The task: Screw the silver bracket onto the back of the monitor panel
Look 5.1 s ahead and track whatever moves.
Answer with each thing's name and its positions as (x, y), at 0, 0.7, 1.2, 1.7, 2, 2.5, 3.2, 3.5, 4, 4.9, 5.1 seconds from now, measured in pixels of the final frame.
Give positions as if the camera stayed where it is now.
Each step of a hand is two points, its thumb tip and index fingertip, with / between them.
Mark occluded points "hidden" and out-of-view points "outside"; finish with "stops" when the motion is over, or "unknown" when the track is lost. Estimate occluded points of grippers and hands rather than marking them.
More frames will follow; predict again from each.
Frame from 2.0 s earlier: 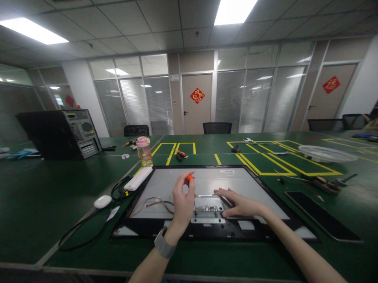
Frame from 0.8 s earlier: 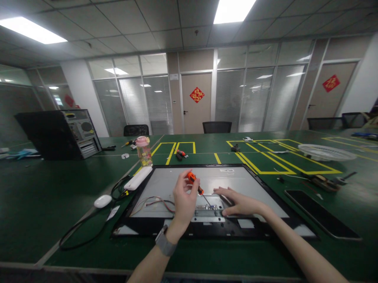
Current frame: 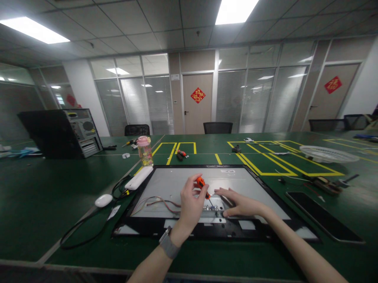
left hand: (206, 185)/(202, 176) (208, 188)/(205, 177) (207, 188)/(205, 177) (207, 188)/(206, 178) (207, 188)/(205, 177) (197, 181)/(193, 173) (199, 182)/(194, 173) (200, 183)/(196, 174) (205, 186)/(200, 176) (206, 187)/(208, 178) (205, 186)/(209, 176)

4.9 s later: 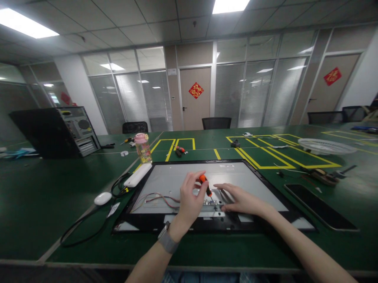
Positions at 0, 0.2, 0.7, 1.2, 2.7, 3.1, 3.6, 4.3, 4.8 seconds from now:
orange and black screwdriver: (206, 186) (206, 185) (205, 184) (205, 185) (206, 184) (206, 184) (206, 185) (206, 185) (192, 178)
left hand: (205, 182)/(206, 174) (203, 182)/(207, 171) (204, 181)/(206, 170) (206, 182)/(207, 172) (205, 182)/(205, 169) (207, 183)/(206, 171) (205, 182)/(206, 170) (205, 182)/(206, 170) (193, 175)/(189, 165)

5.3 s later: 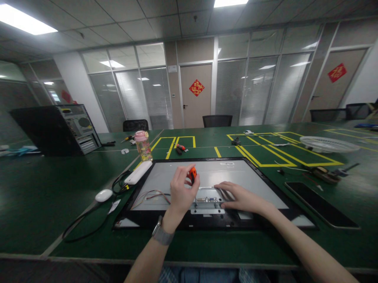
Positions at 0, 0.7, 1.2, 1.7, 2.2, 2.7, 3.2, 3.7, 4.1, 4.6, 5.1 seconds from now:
orange and black screwdriver: (193, 177) (194, 176) (195, 175) (193, 175) (193, 178) (193, 177) (191, 175) (193, 177) (193, 177) (179, 170) (163, 184)
left hand: (195, 176)/(196, 166) (196, 174)/(197, 167) (196, 175)/(197, 168) (196, 175)/(197, 167) (198, 176)/(198, 166) (197, 176)/(199, 165) (193, 175)/(196, 163) (196, 176)/(198, 165) (198, 175)/(198, 166) (184, 168)/(177, 167) (159, 187)/(164, 185)

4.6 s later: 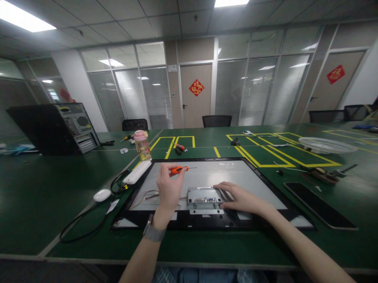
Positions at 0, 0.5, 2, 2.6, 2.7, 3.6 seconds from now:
orange and black screwdriver: (179, 170) (162, 184) (155, 191) stops
silver metal bracket: (206, 201) (206, 201) (205, 195) (205, 194) (205, 194) (205, 200)
left hand: (183, 168)/(177, 167) (158, 187)/(163, 185) (188, 201)/(193, 185) (189, 199)/(192, 181) (189, 199)/(193, 181) (187, 207)/(195, 187)
right hand: (222, 206)/(213, 187) (221, 206)/(215, 186) (219, 199)/(214, 183) (218, 198)/(213, 183) (218, 198)/(213, 183) (223, 204)/(217, 187)

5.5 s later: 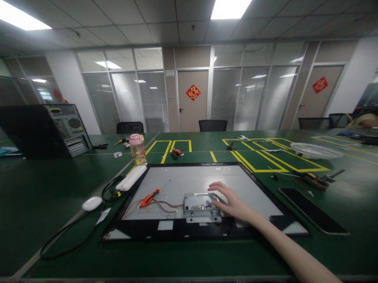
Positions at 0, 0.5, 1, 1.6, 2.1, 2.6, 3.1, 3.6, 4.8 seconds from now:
orange and black screwdriver: (151, 197) (151, 197) (151, 197) (151, 197) (152, 191) (173, 167) (185, 177) (187, 179) (181, 178)
right hand: (213, 202)/(208, 193) (214, 202)/(208, 192) (219, 193)/(215, 189) (219, 193)/(215, 189) (219, 194)/(215, 191) (215, 197)/(211, 193) (212, 206)/(207, 195) (212, 208)/(207, 196) (279, 188)/(286, 185)

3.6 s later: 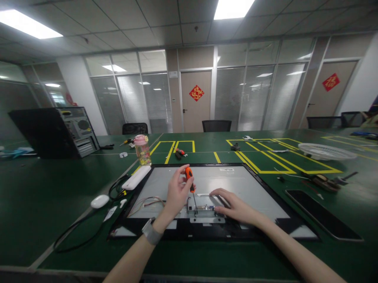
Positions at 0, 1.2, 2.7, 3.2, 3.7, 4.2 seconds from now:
right hand: (216, 209)/(210, 197) (285, 190)/(293, 187) (217, 216)/(209, 193) (214, 210)/(208, 193) unknown

